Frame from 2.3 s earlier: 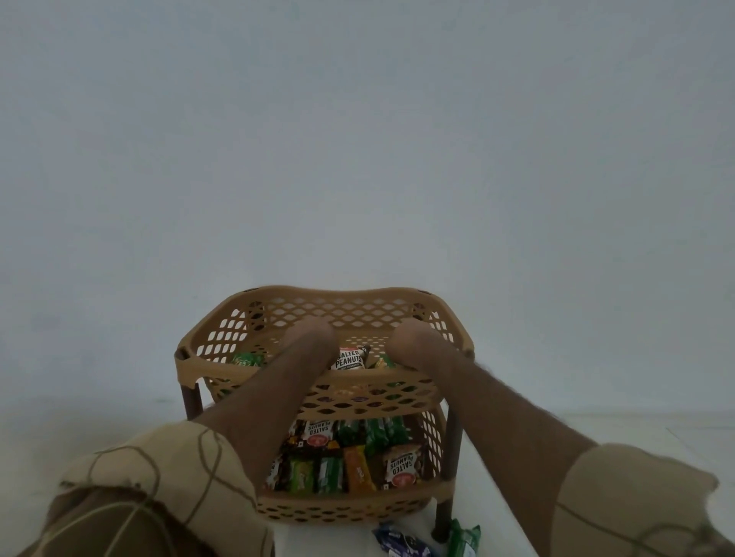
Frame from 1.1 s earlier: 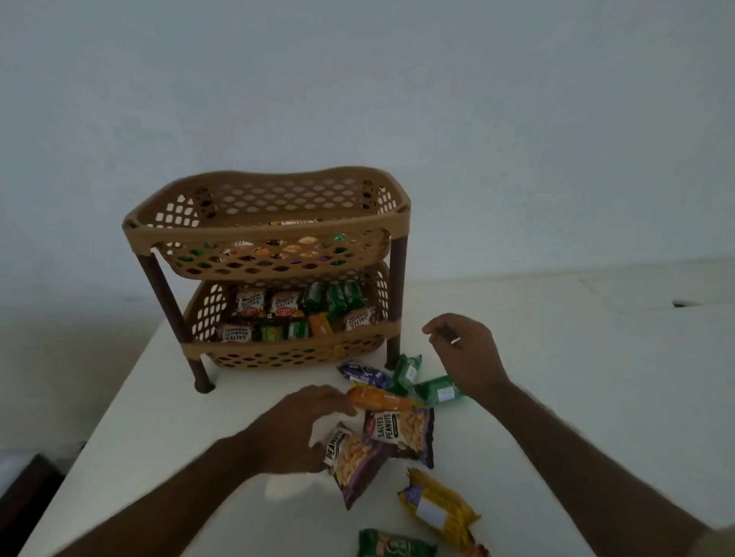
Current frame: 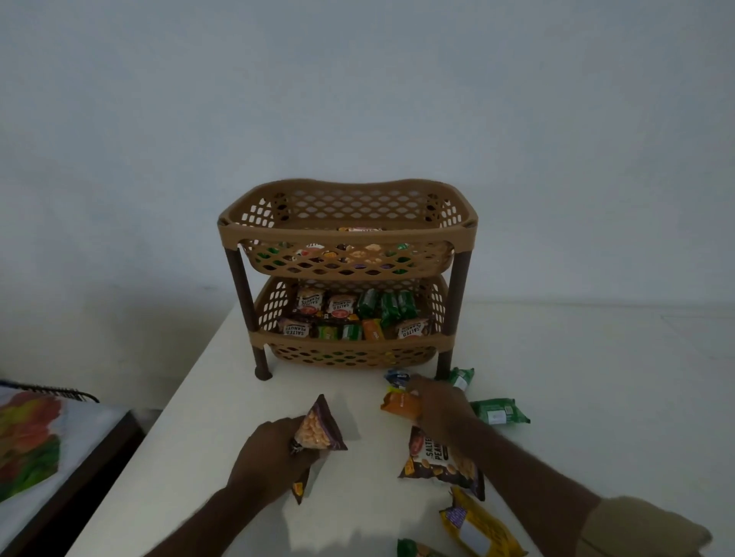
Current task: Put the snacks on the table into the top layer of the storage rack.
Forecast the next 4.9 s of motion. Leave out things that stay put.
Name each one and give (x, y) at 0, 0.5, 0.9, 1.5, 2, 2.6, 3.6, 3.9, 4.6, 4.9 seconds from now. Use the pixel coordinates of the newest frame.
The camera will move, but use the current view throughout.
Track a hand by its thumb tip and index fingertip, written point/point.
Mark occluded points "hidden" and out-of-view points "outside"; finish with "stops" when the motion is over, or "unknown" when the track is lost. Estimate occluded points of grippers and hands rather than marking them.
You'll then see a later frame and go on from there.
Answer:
salted peanuts packet: (314, 436) (314, 287) (285, 169) (297, 183) (301, 223) hidden (295, 218) stops
orange snack packet: (403, 403) (382, 299) (407, 184) hidden hidden (408, 234) hidden hidden hidden hidden
green biscuit packet: (418, 549) (418, 549) (418, 549) (418, 549) (418, 549) (418, 549) (418, 549) (418, 549) (383, 515) (347, 472)
yellow snack packet: (480, 529) (480, 529) (480, 529) (480, 529) (480, 529) (480, 529) (480, 529) (480, 529) (464, 526) (430, 499)
left hand: (323, 447)/(315, 436) (330, 305)/(319, 269) (306, 175)/(271, 161) (301, 176)/(273, 173) (319, 201)/(291, 181) (316, 223)/(319, 211) (355, 320)/(356, 311) (400, 453)/(401, 451) (379, 532)/(383, 502) (347, 491)/(336, 466)
right hand: (417, 414)/(406, 381) (385, 324)/(381, 283) (398, 192)/(419, 148) (413, 233)/(417, 228) (407, 239)/(415, 235) (419, 223)/(418, 227) (466, 306)/(464, 314) (487, 441)/(491, 443) (459, 546)/(483, 520) (421, 520)/(435, 470)

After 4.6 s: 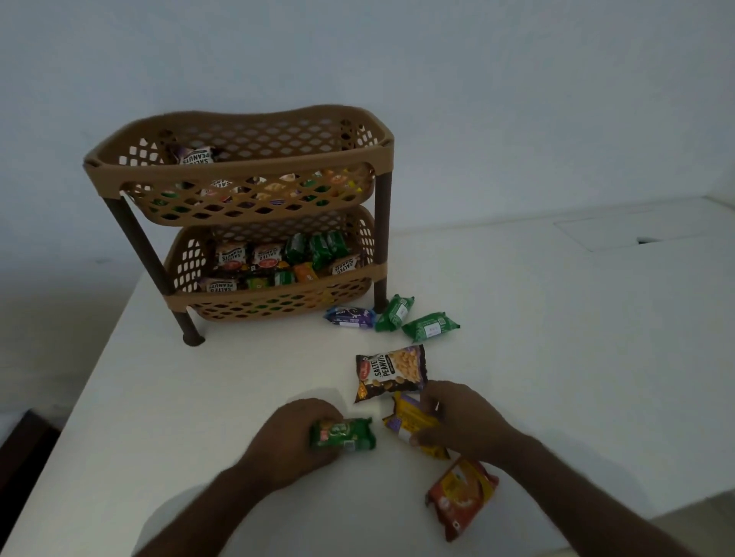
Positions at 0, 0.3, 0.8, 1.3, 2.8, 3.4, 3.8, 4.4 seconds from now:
green biscuit packet: (342, 434) (301, 407) (252, 343) (205, 133) (242, 161) (236, 158) (224, 155) (224, 155)
yellow snack packet: (415, 424) (382, 411) (346, 391) (291, 190) (256, 154) stops
left hand: (341, 450)/(341, 424) (305, 425)/(290, 406) (264, 358)/(249, 335) (229, 154)/(205, 125) (248, 161)/(240, 149) (246, 151)/(232, 136) (250, 98)/(240, 93) (300, 195)/(298, 193)
right hand: (412, 440)/(430, 414) (377, 430)/(384, 386) (333, 395)/(348, 363) (282, 191)/(310, 165) (261, 147)/(270, 153) (268, 142)/(269, 150) (268, 82)/(272, 87) (357, 135)/(358, 144)

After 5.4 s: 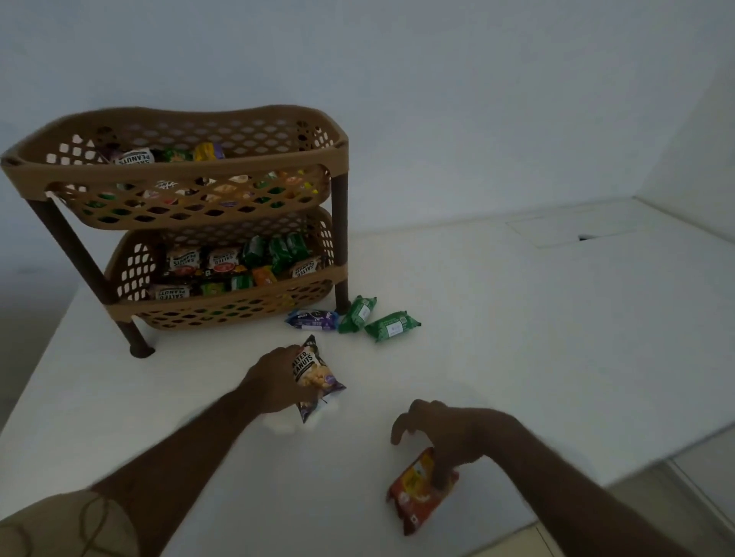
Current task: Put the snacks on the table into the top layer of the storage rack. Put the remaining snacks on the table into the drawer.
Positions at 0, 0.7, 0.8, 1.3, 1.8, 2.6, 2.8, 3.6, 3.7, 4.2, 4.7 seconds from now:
salted peanuts packet: (314, 377) (299, 389) (296, 387) (275, 196) (236, 82) (258, 147) (258, 141) (248, 151) stops
red and yellow snack packet: (421, 489) (366, 400) (363, 390) (327, 185) (292, 68) (272, 146) (274, 140) (284, 152) stops
left hand: (324, 393)/(301, 347) (306, 416)/(292, 364) (301, 411)/(288, 358) (292, 242)/(271, 168) (253, 123)/(238, 77) (268, 164)/(251, 135) (271, 155)/(256, 126) (198, 146)/(194, 133) (196, 189)/(194, 179) (200, 411)/(193, 389) (204, 503)/(191, 449)
right hand: (436, 481)/(393, 438) (373, 420)/(369, 380) (366, 406)/(369, 376) (320, 206)/(339, 179) (285, 81)/(314, 86) (282, 151)/(285, 149) (278, 137)/(284, 145) (279, 127)/(279, 134) (280, 167)/(282, 172) (310, 363)/(313, 354) (327, 455)/(333, 414)

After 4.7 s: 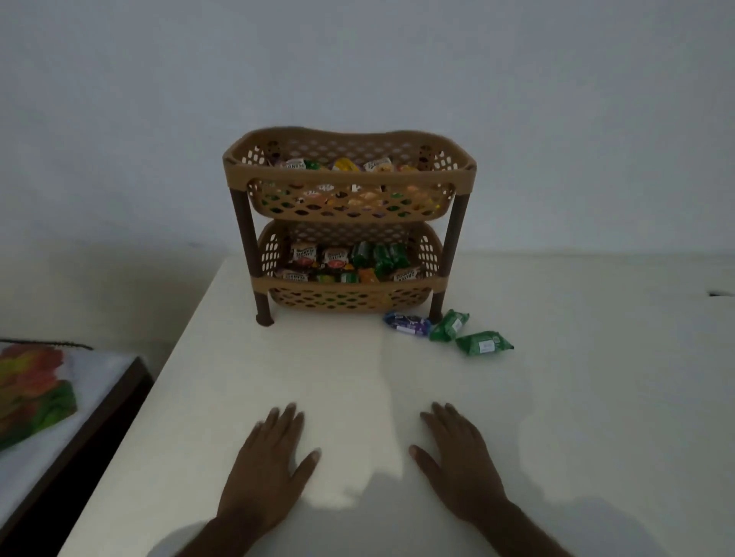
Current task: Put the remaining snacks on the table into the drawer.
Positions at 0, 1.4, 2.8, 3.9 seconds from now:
left hand: (313, 449)/(301, 405) outside outside outside
right hand: (415, 442)/(421, 409) (356, 493)/(381, 428) (356, 494)/(383, 429) (392, 483)/(404, 436)

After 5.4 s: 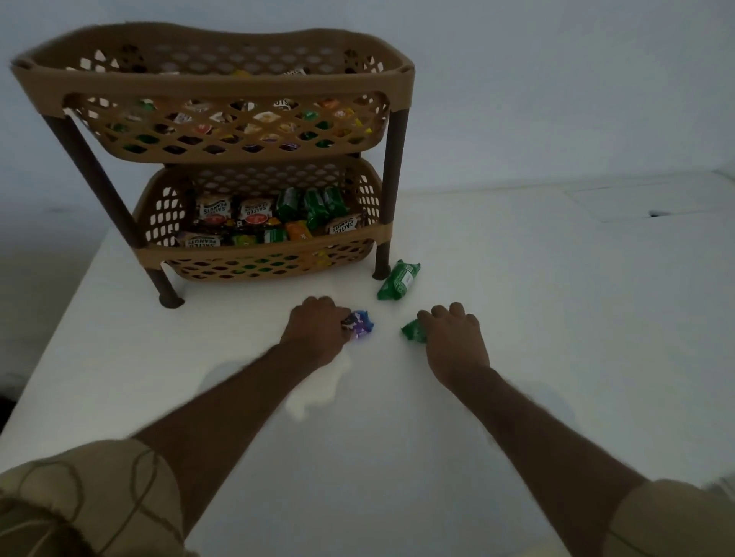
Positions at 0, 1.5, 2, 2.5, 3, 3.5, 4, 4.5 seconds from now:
blue and purple biscuit packet: (356, 324) outside outside outside outside stops
green biscuit packet: (418, 331) outside outside outside outside stops
green biscuit packet: (399, 280) (399, 280) (399, 280) (399, 280) (399, 280) (399, 280) (399, 280) (377, 295)
left hand: (356, 327)/(349, 311) outside unknown
right hand: (439, 330)/(423, 315) outside unknown

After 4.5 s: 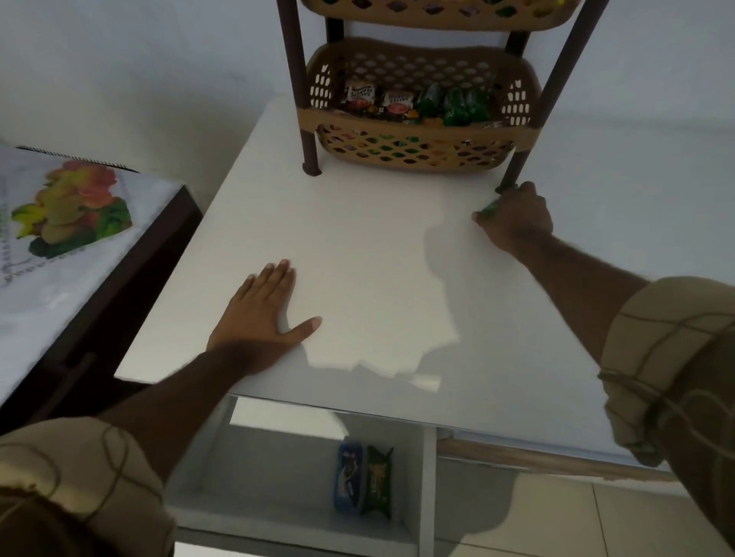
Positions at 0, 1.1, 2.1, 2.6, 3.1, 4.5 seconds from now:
green biscuit packet: (496, 206) (389, 293) (317, 478) (301, 488) (301, 488) hidden
white drawer: (281, 547) (281, 547) (281, 547) (281, 547) (280, 539) (265, 436)
left hand: (314, 314)/(288, 264) (305, 311)/(287, 269) (262, 329)/(254, 284) (262, 330)/(256, 284) outside/(282, 445) (266, 409)/(264, 366)
right hand: (475, 211)/(511, 194) (376, 296)/(400, 260) (321, 459)/(321, 449) (315, 459)/(317, 423) outside/(310, 457) (353, 424)/(370, 379)

